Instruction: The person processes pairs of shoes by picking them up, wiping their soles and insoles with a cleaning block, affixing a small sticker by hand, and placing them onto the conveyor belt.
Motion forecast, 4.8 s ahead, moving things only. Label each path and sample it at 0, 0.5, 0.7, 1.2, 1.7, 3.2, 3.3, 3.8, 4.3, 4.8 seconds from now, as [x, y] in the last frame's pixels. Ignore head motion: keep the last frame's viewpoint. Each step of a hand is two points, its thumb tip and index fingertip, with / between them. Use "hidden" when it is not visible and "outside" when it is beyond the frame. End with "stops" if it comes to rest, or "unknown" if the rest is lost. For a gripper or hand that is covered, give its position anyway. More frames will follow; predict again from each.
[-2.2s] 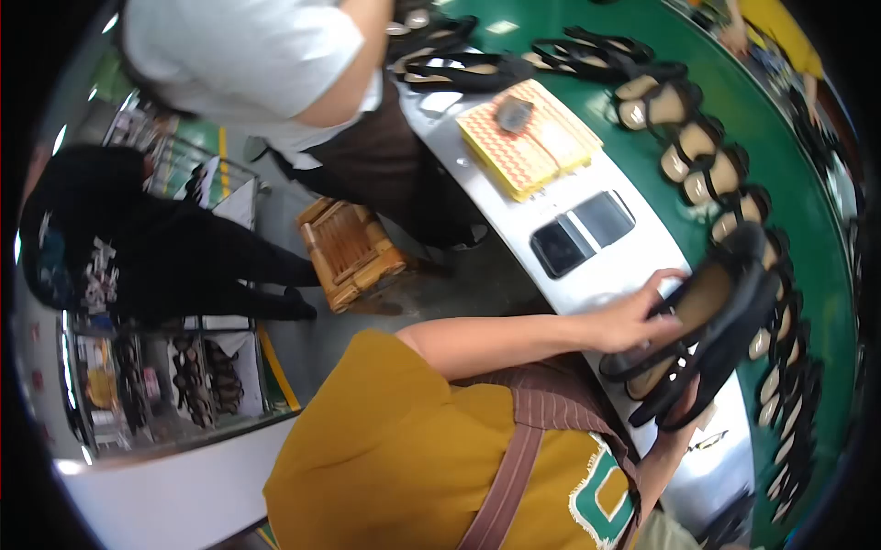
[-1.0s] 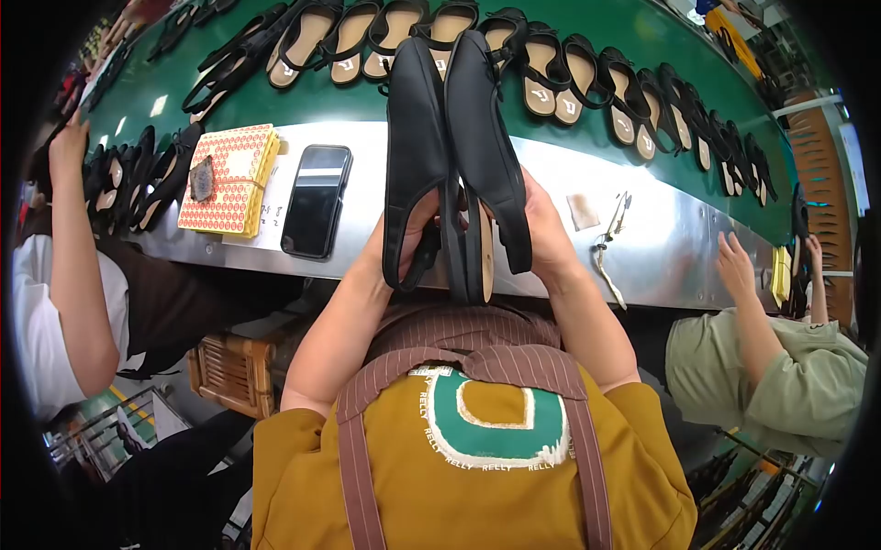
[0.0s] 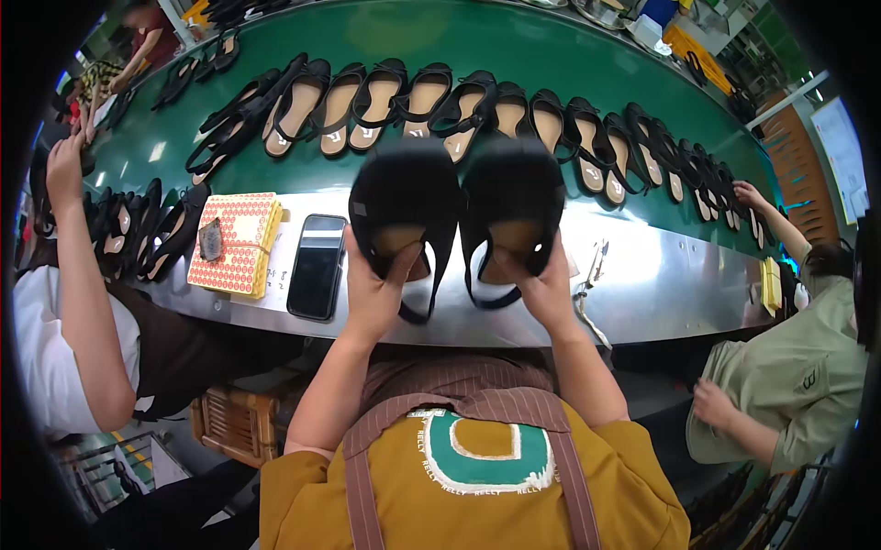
black slingback shoe with bow: [403, 220] [419, 223] [426, 231] [398, 227] [413, 112] hidden hidden hidden hidden hidden
black slingback shoe with bow: [511, 213] [516, 219] [519, 222] [462, 279] [431, 54] hidden hidden hidden hidden hidden
black slingback shoe with bow: hidden hidden hidden hidden hidden [438, 225] [459, 235] [469, 246] [446, 235] [441, 240]
black slingback shoe with bow: [296, 107] [296, 107] [296, 107] [296, 107] [296, 107] [492, 235] [521, 246] [528, 256] [520, 254] [520, 254]
left hand: [415, 249]/[378, 217] [379, 247]/[410, 225] [377, 249]/[408, 218] [364, 227]/[421, 209] [389, 207]/[448, 216] [470, 272]/[456, 261] [464, 272]/[455, 250] [459, 261]/[435, 225] [407, 261]/[407, 216] [398, 253]/[405, 218]
right hand: [503, 252]/[524, 216] [555, 243]/[509, 224] [552, 249]/[508, 236] [512, 268]/[523, 249] [459, 104]/[487, 95] [499, 257]/[503, 227] [534, 268]/[533, 244] [539, 275]/[545, 249] [559, 256]/[564, 224] [459, 340]/[435, 287]

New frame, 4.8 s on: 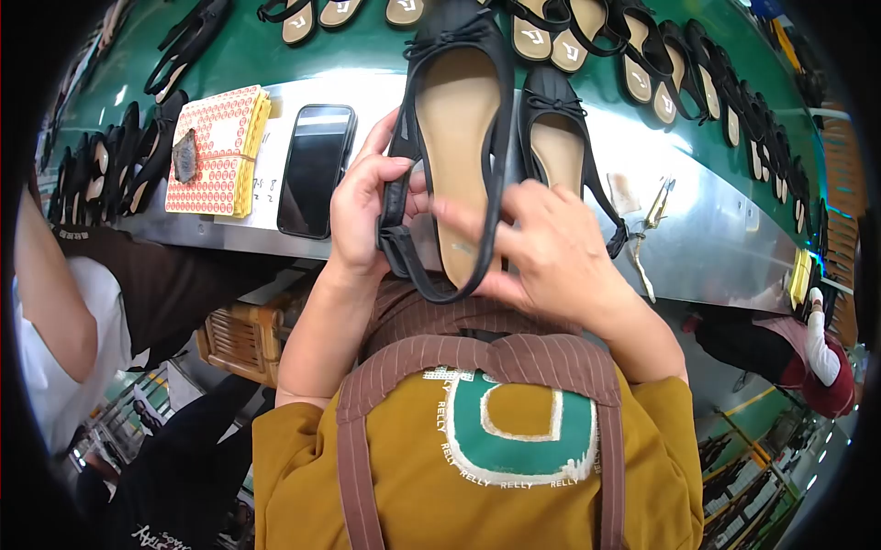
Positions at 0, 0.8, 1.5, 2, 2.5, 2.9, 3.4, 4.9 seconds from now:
black slingback shoe with bow: [456, 144] [459, 155] [499, 133] [499, 133] [488, 151] [499, 150] [499, 147] [453, 119]
black slingback shoe with bow: [556, 144] [556, 144] [559, 151] [556, 168] [553, 155] [560, 153] [535, 153] [519, 111]
small beige cleaning block: [624, 191] [624, 191] [624, 191] [624, 191] [624, 191] [624, 191] hidden [514, 177]
left hand: [394, 160]/[409, 111] [415, 160]/[415, 115] [584, 186]/[539, 113] [441, 124]/[404, 100] [492, 154]/[490, 129] [511, 145]/[527, 168] [490, 147]/[543, 186] [472, 113]/[492, 100]
right hand: [471, 282]/[443, 212] [606, 180]/[628, 150] [604, 169]/[590, 127] [572, 179]/[590, 146] [539, 176]/[533, 135] [534, 178]/[527, 131] [566, 173]/[588, 122] [504, 184]/[520, 193]

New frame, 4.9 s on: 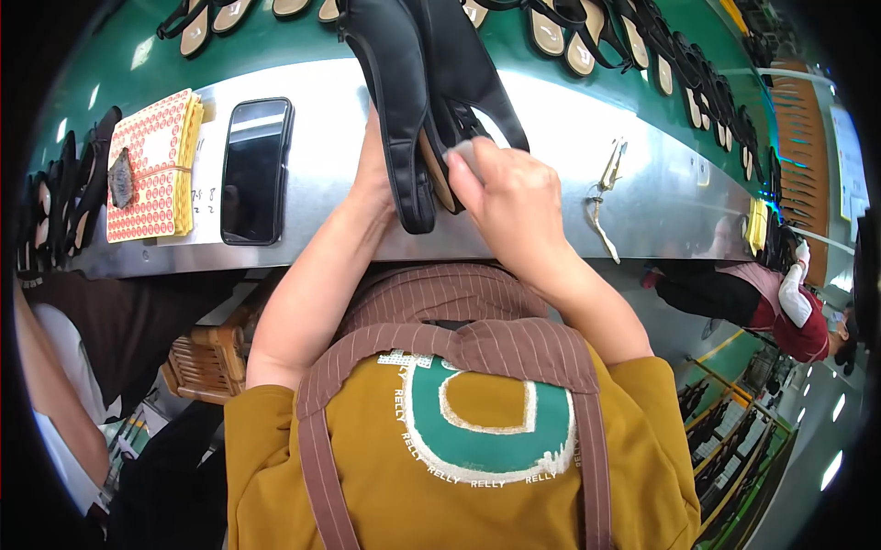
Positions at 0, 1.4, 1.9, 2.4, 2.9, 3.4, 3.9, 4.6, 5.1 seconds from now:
black slingback shoe with bow: [392, 96] [404, 103] [406, 83] [394, 114] [372, 190] [441, 292] [467, 314] [438, 238] [425, 184]
black slingback shoe with bow: [461, 82] [468, 95] [449, 59] [455, 83] [468, 109] [503, 180] [500, 196] [502, 167] [487, 143]
small beige cleaning block: [461, 151] [487, 140] [462, 116] hidden hidden hidden hidden hidden hidden
left hand: [411, 90]/[431, 76] [418, 101]/[424, 87] [404, 98]/[413, 84] [412, 82]/[421, 56] [407, 130]/[453, 133] [461, 254]/[495, 233] [437, 269]/[477, 234] [405, 196]/[451, 177] [366, 155]/[412, 140]
right hand: [452, 159]/[469, 166] [470, 143]/[496, 160] [461, 136]/[464, 125] [545, 166]/[571, 146] [514, 86]/[491, 83] [473, 159]/[437, 154] [473, 168]/[451, 165] [485, 149]/[444, 140] [454, 136]/[421, 122]

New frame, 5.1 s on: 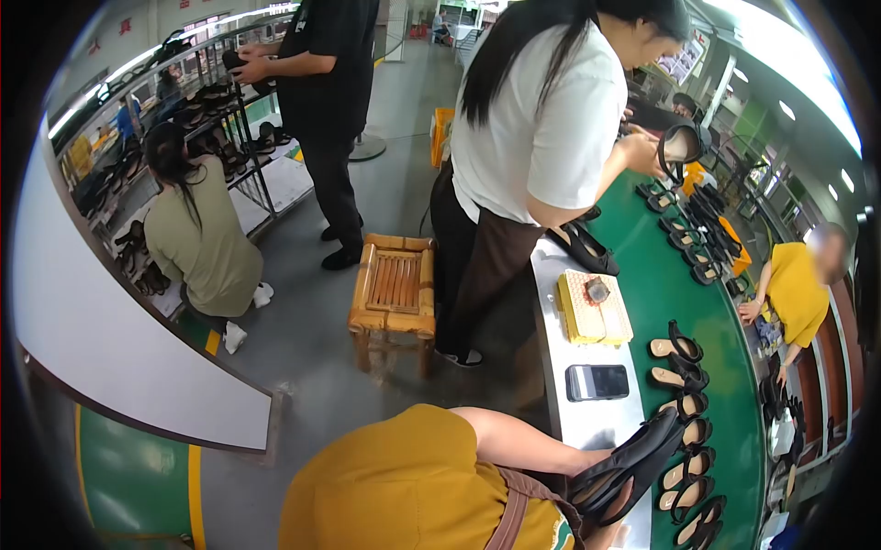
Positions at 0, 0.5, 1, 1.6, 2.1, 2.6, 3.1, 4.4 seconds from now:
black slingback shoe with bow: [622, 456] [610, 447] [607, 444] [618, 446] [612, 425] [613, 423] [619, 422] [623, 442]
black slingback shoe with bow: [640, 474] [640, 470] [647, 466] [644, 492] [637, 495] [654, 493] stops
left hand: [619, 431]/[624, 449] [621, 467]/[617, 481] [629, 457]/[624, 478] [632, 444]/[633, 429] [622, 439]/[622, 402] [619, 419]/[629, 406] [635, 411]/[650, 427] [638, 452]/[644, 436]
right hand: [635, 462]/[628, 451] [632, 477]/[630, 469] [631, 473]/[640, 463] [641, 508]/[646, 507] [643, 507]/[638, 505] [595, 488]/[618, 471] [636, 523]/[634, 497] [650, 505]/[653, 491]

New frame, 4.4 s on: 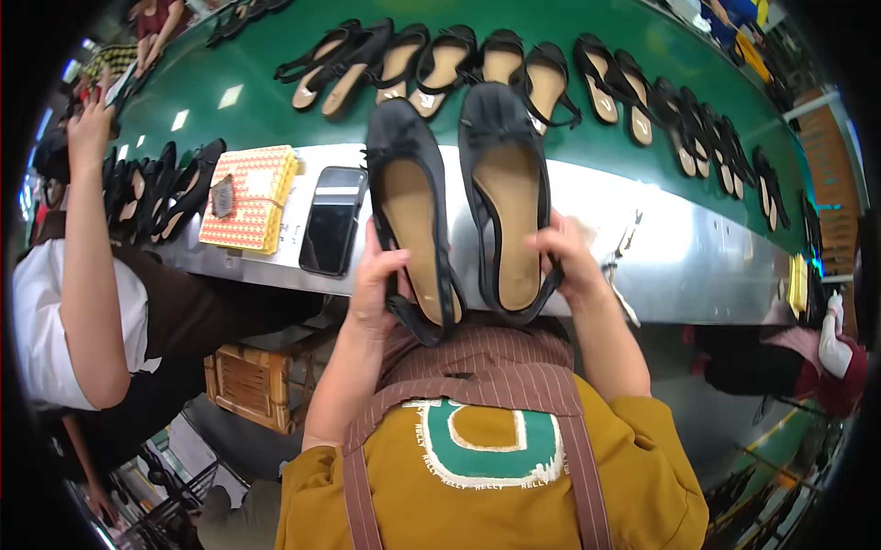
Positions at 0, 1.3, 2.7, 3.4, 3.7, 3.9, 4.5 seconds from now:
black slingback shoe with bow: [412, 213] [460, 123] [431, 214] outside stops
black slingback shoe with bow: [505, 199] [504, 140] [488, 174] outside stops
black slingback shoe with bow: [399, 62] [399, 62] [399, 62] [399, 62] [399, 62] [399, 62] [374, 49]
black slingback shoe with bow: [443, 69] [443, 69] [443, 69] [443, 69] [443, 69] [443, 69] [433, 46]
left hand: [410, 247]/[400, 203] [294, 226]/[372, 177] [395, 182]/[435, 156] [464, 220]/[499, 222] [470, 189]/[489, 188] [424, 102]/[403, 52] [393, 6]/[382, 28]
right hand: [524, 238]/[508, 201] [501, 193]/[453, 177] [437, 245]/[465, 214] [424, 166]/[429, 145] [568, 223]/[569, 215] [578, 223]/[580, 214] [583, 225]/[585, 220]

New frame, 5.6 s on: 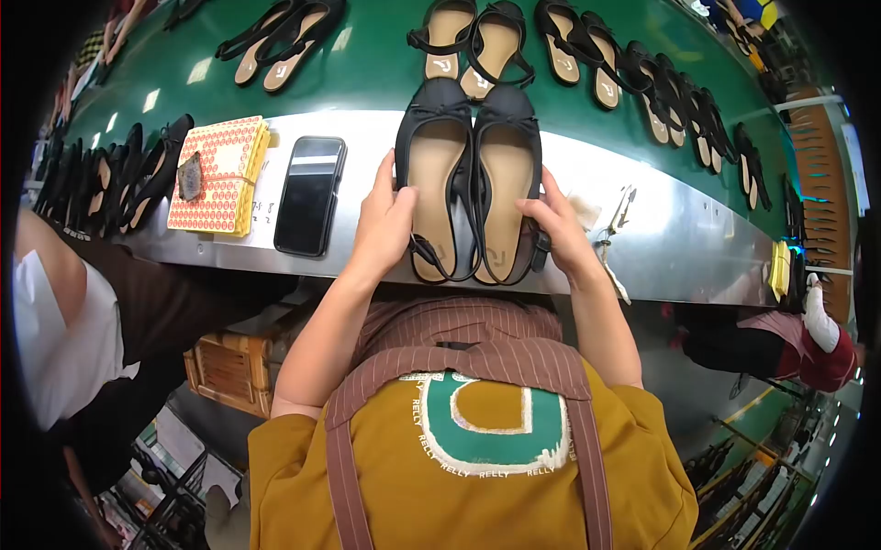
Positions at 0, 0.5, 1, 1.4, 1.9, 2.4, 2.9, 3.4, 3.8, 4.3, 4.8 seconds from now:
black slingback shoe with bow: [434, 179] [423, 177] [427, 190] [429, 183] [419, 181] [444, 127] [444, 127] [444, 127] [444, 127] [444, 127] [419, 183]
black slingback shoe with bow: [505, 183] [507, 180] [510, 185] [526, 186] [512, 180] [520, 184] [464, 217] [447, 209] [453, 214] [476, 182] [497, 183]
left hand: [413, 188]/[397, 158] [390, 196]/[408, 161] [399, 195]/[396, 168] [428, 193]/[380, 148] [413, 187]/[373, 141] [423, 179]/[385, 144] [399, 121]/[424, 118] [383, 147]/[383, 114] [390, 146]/[395, 123] [372, 111]/[407, 88] [384, 201]/[380, 157]
right hand: [519, 201]/[526, 161] [539, 199]/[526, 154] [523, 202]/[551, 153] [553, 196]/[517, 167] [538, 204]/[528, 161] [564, 201]/[525, 162] [519, 204]/[488, 166] [471, 188]/[476, 176] [481, 215]/[470, 188] [515, 199]/[507, 165] [509, 209]/[515, 173]

